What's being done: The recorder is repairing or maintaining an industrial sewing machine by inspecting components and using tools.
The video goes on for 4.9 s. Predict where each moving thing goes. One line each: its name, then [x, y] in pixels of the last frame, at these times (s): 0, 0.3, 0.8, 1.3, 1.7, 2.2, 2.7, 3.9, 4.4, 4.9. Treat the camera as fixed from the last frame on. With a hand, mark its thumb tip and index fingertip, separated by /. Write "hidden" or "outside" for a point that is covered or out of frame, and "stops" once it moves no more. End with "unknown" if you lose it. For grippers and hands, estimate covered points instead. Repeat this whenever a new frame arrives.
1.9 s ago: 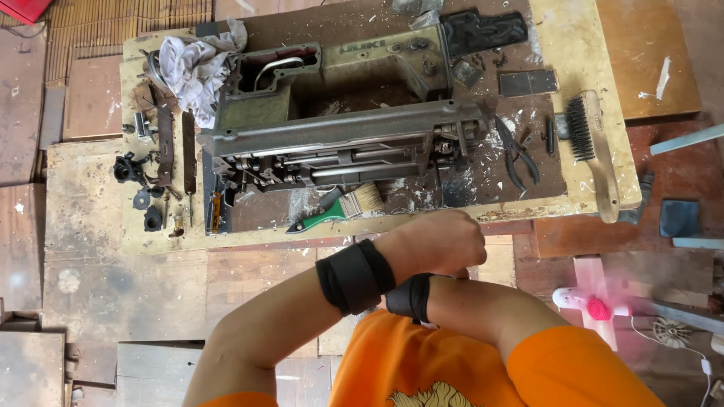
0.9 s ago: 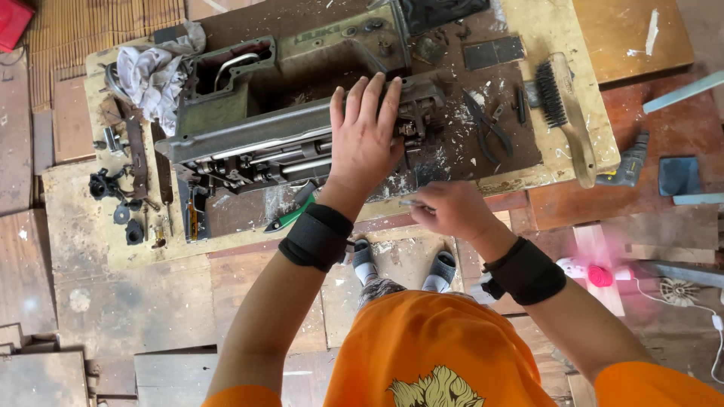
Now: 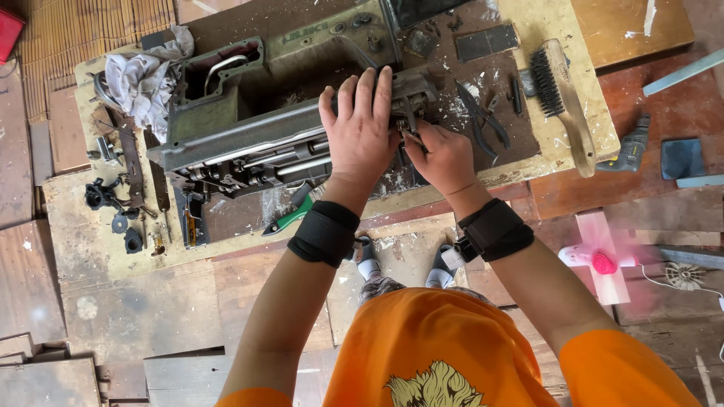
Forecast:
black-handled screwdriver: [416, 140] [416, 138] [418, 136] [433, 149] [432, 154] [424, 154] [437, 183] [411, 193] stops
left hand: [393, 130]/[384, 66] [392, 126]/[384, 65] [390, 119]/[384, 64] [391, 122]/[387, 64] [391, 120]/[387, 63] [376, 126]/[368, 49] [365, 127]/[354, 66] [375, 182]/[379, 171] [387, 181]/[392, 164] [388, 180]/[393, 164]
right hand: [407, 136]/[410, 123] [407, 132]/[410, 122] [408, 132]/[411, 125] [424, 152]/[437, 143] [424, 158]/[427, 140] [421, 166]/[432, 149] [435, 187]/[444, 177] [407, 198]/[414, 187] stops

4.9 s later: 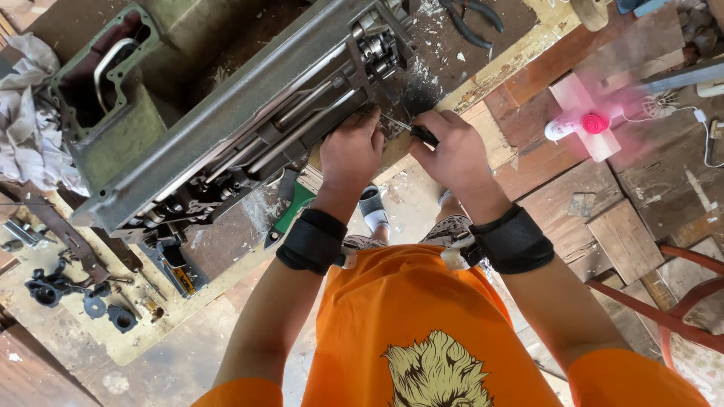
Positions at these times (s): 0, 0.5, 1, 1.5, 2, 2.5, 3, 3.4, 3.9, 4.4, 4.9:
black-handled screwdriver: [417, 131] [419, 133] [428, 131] [423, 115] [423, 112] [414, 102] [407, 104] [400, 93] [387, 81] [380, 83] [426, 62]
left hand: [381, 130]/[379, 109] [381, 123]/[379, 116] [389, 119]/[387, 113] [386, 88]/[391, 86] [381, 80]/[388, 80] [385, 84]/[392, 84] [384, 88]/[393, 88] [393, 107]/[390, 107] [349, 108]/[338, 94] [282, 32]/[252, 7] [328, 36]/[285, 8]
right hand: [414, 139]/[419, 121] [418, 139]/[419, 123] [433, 141]/[429, 125] [427, 125]/[429, 110] [420, 121]/[427, 102] [404, 117]/[405, 69] [404, 110]/[397, 73] [403, 100]/[397, 69] [389, 87]/[376, 59] [383, 91]/[369, 62] [409, 70]/[405, 43]

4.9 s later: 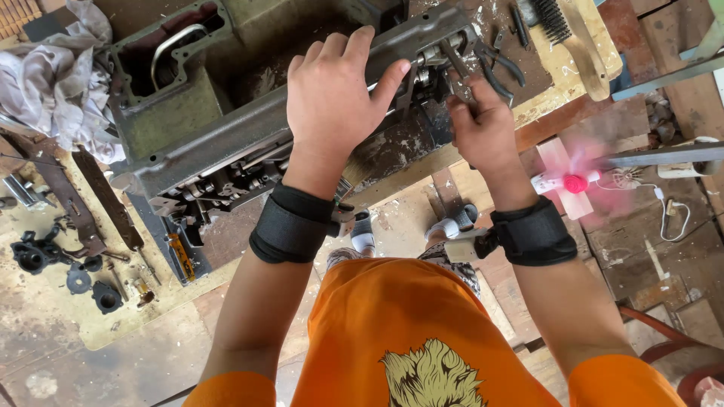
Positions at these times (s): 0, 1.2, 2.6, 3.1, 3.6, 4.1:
black-handled screwdriver: [466, 99] [461, 87] [429, 108] [439, 112] [454, 118] [460, 105]
right hand: [450, 103]/[449, 80] [474, 58]/[483, 27] [429, 109]/[424, 85] [435, 114]/[431, 88] [455, 94]/[459, 70] [477, 69]/[486, 43]

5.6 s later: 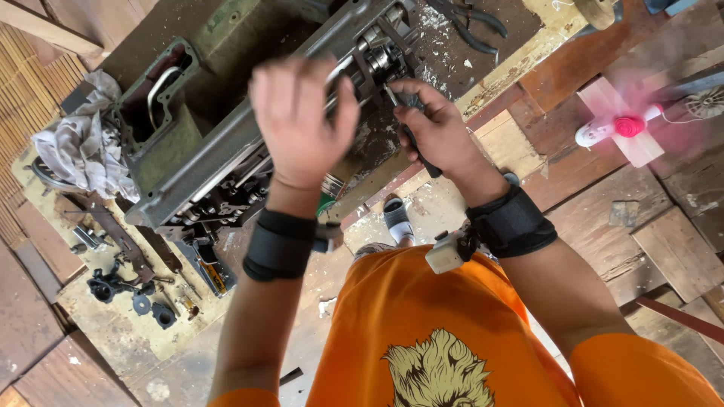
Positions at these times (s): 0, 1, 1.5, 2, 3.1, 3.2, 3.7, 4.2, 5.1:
black-handled screwdriver: [409, 133] [406, 116] [405, 111] [405, 106] [416, 113] [417, 113] [419, 112] [419, 110] [412, 104]
left hand: [346, 80]/[328, 56] [380, 99]/[387, 97] [373, 98]/[383, 95] [374, 95]/[381, 98] [383, 91]/[391, 88] [385, 91]/[391, 88] [391, 89]/[391, 83] [394, 96]/[389, 86] [312, 32]/[291, 6]
right hand: [401, 111]/[390, 90] [400, 117]/[409, 100] [401, 118]/[402, 104] [400, 115]/[413, 96] [408, 126]/[407, 111] [409, 126]/[406, 110] [412, 124]/[405, 109] [412, 122]/[406, 110] [407, 113]/[401, 111]

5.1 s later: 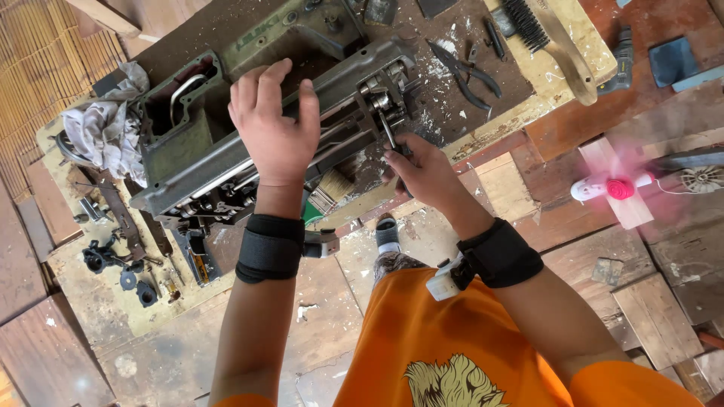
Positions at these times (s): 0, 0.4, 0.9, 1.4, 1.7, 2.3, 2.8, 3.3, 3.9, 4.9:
left hand: [303, 84]/[287, 64] [308, 85]/[294, 66] [312, 87]/[296, 69] [327, 96]/[304, 70] [336, 104]/[309, 69] [340, 115]/[315, 67] [372, 124]/[336, 81] [380, 114]/[339, 80] [375, 109]/[340, 82] [371, 107]/[340, 81]
right hand: [388, 155]/[386, 150] [387, 152]/[385, 148] [383, 152]/[382, 147] [382, 150]/[380, 147] [383, 147]/[380, 146] [387, 141]/[388, 141] stops

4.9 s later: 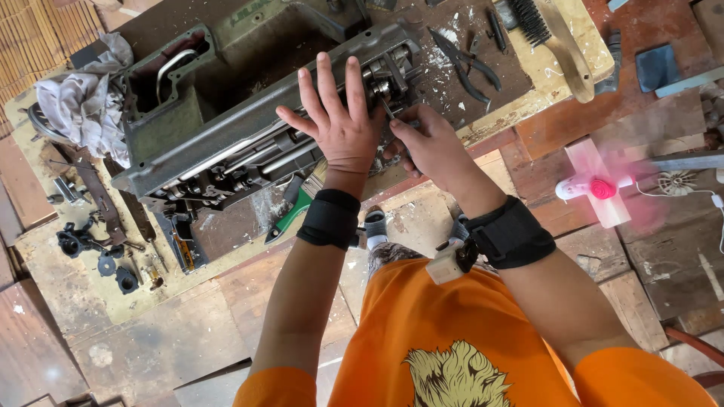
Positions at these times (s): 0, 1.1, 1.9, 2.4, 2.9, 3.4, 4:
black-handled screwdriver: [396, 122] [402, 125] [462, 100] [457, 66] [451, 27] [453, 61] [415, 127]
left hand: [378, 90]/[349, 59] [386, 93]/[348, 61] [391, 83]/[346, 49] [405, 79]/[351, 47] [383, 82]/[338, 46] [376, 98]/[338, 60] [369, 97]/[335, 60]
right hand: [394, 121]/[394, 124] [401, 131]/[403, 130] [454, 105]/[464, 91] unknown

